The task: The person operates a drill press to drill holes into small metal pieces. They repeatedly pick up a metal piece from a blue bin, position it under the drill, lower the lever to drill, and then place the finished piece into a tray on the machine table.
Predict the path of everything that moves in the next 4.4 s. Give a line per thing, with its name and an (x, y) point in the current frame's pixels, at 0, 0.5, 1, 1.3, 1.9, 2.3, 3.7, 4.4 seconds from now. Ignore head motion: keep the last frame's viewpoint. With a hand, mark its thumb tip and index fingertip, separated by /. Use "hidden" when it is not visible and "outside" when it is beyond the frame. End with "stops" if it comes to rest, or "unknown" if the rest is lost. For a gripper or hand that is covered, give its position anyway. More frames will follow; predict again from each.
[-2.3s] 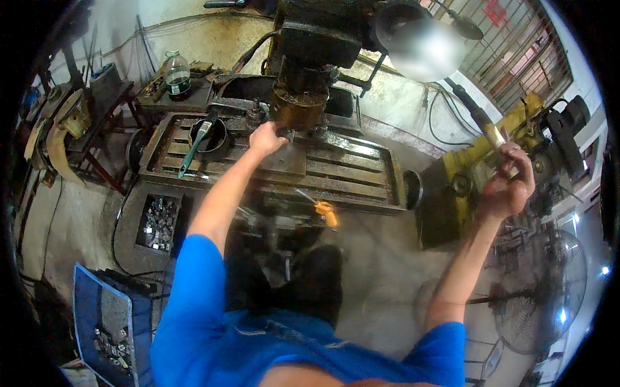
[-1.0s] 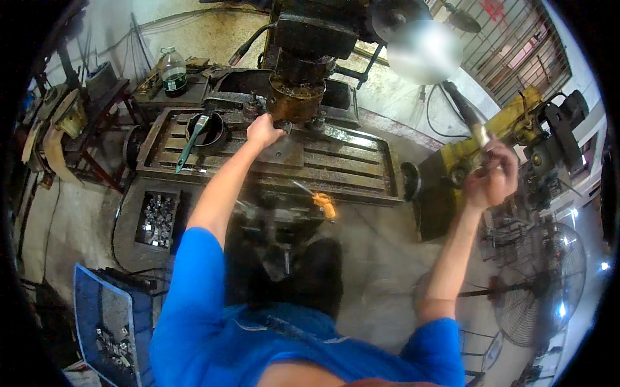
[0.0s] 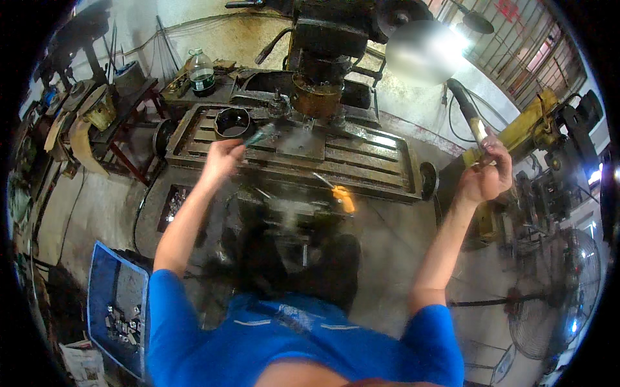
drill press feed lever: (470, 114) (471, 115) (464, 116) (457, 115) (457, 117) (474, 129) hidden (509, 46)
green-handled brush: (254, 138) (287, 130) (286, 133) (286, 143) (289, 142) (292, 141) (239, 128) (224, 125)
left hand: (242, 146)/(244, 144) (283, 131)/(281, 126) (274, 139)/(277, 137) (268, 154)/(268, 149) (273, 156)/(270, 146) (275, 157)/(278, 145) (228, 148)/(230, 133) (221, 150)/(218, 139)
right hand: (485, 166)/(488, 148) (488, 164)/(489, 148) (478, 172)/(478, 158) (473, 174)/(472, 164) (472, 175)/(472, 163) (491, 166)/(485, 150) (547, 65)/(559, 56) (346, 212)/(346, 206)

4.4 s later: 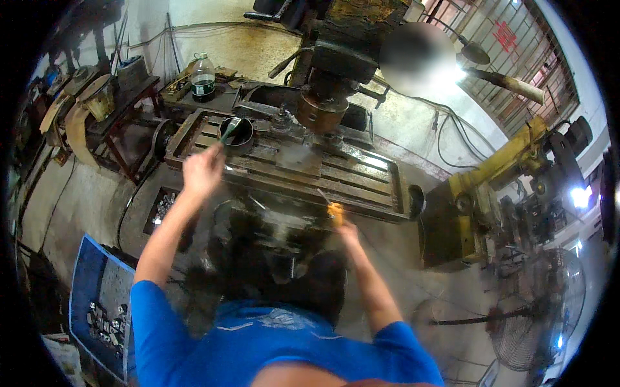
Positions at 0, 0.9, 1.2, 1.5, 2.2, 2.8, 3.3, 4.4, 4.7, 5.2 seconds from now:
orange air blow gun: (335, 212) (328, 241) (322, 168) (313, 159) (269, 254) (258, 252) (206, 273) (351, 225) (339, 197) (340, 204)
small metal block: hidden hidden hidden hidden hidden hidden (113, 246) (303, 154) (300, 152) (303, 141)
left hand: (222, 157)/(220, 146) (284, 202)/(289, 192) (275, 207)/(281, 197) (249, 205)/(254, 196) (193, 232)/(194, 221) (130, 310)/(122, 308) (110, 248)/(112, 244) (303, 159)/(304, 149) (297, 159)/(300, 148) (298, 152)/(301, 142)
right hand: (335, 228)/(335, 222) (340, 265)/(348, 256) (331, 185)/(337, 183) (321, 174)/(326, 170) (298, 262)/(294, 263) (287, 262)/(280, 257) (237, 286)/(239, 276) (353, 251)/(351, 246) (344, 219)/(348, 220) (341, 214)/(338, 214)

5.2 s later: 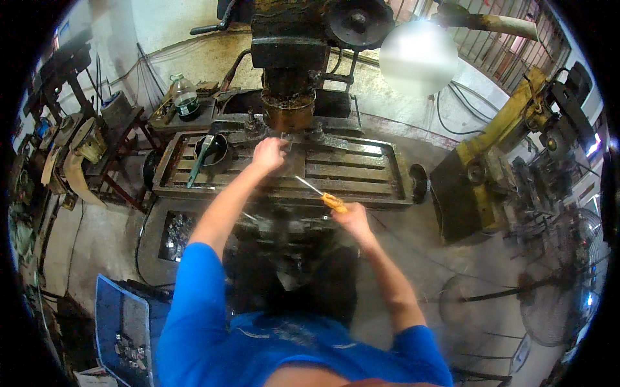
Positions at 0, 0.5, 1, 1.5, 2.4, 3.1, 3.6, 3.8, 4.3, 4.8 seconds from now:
drill press feed lever: (481, 21) (481, 21) (484, 24) (447, 96) (444, 105) (428, 107) (446, 112) (440, 118) (435, 112) (437, 104)
left hand: (284, 154)/(285, 144) (284, 148)/(276, 141) (288, 149)/(279, 138) (290, 148)/(275, 142) (290, 148)/(278, 142) (219, 219)/(221, 205) (117, 322)/(114, 319) (133, 341)/(128, 340) (144, 345)/(136, 341) (132, 330)/(122, 331)
right hand: (338, 213)/(335, 212) (349, 229)/(352, 216) (548, 52)/(527, 21) (490, 157)/(489, 144) (477, 159)/(482, 157) (463, 156)/(463, 149) (472, 147)/(479, 138) (463, 153)/(469, 149) (470, 162)/(468, 151) (477, 161)/(478, 153)

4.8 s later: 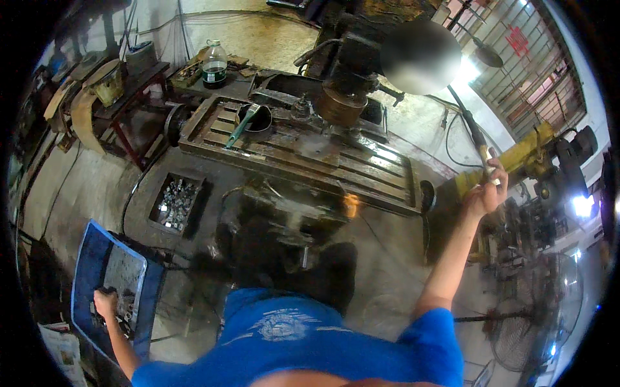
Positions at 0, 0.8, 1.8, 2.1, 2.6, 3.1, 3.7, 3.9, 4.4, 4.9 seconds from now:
drill press feed lever: (476, 133) (512, 100) (517, 103) stops
orange air blow gun: (351, 203) (351, 203) (336, 199) (276, 253) (293, 246) (340, 165) (368, 202) (363, 188) (360, 192) (345, 202)
small metal block: (108, 291) (222, 177) (245, 196) (247, 196) (264, 198) (279, 178) (318, 142) (318, 148) (315, 145) (319, 132)
left hand: (111, 292)/(100, 290) (220, 180)/(220, 170) (248, 176)/(250, 178) (249, 179)/(249, 183) (262, 186)/(256, 191) (279, 165)/(274, 171) (319, 147)/(315, 139) (315, 153)/(314, 146) (316, 154)/(306, 144) (318, 139)/(308, 135)
right hand: (489, 181)/(490, 176) (550, 119)/(540, 113) (344, 217)/(346, 211) (286, 265)/(278, 263) (308, 268)/(313, 263) (343, 182)/(350, 181) (370, 221)/(368, 221) (367, 206)/(369, 206) (363, 210)/(362, 212) (350, 211)/(350, 209)

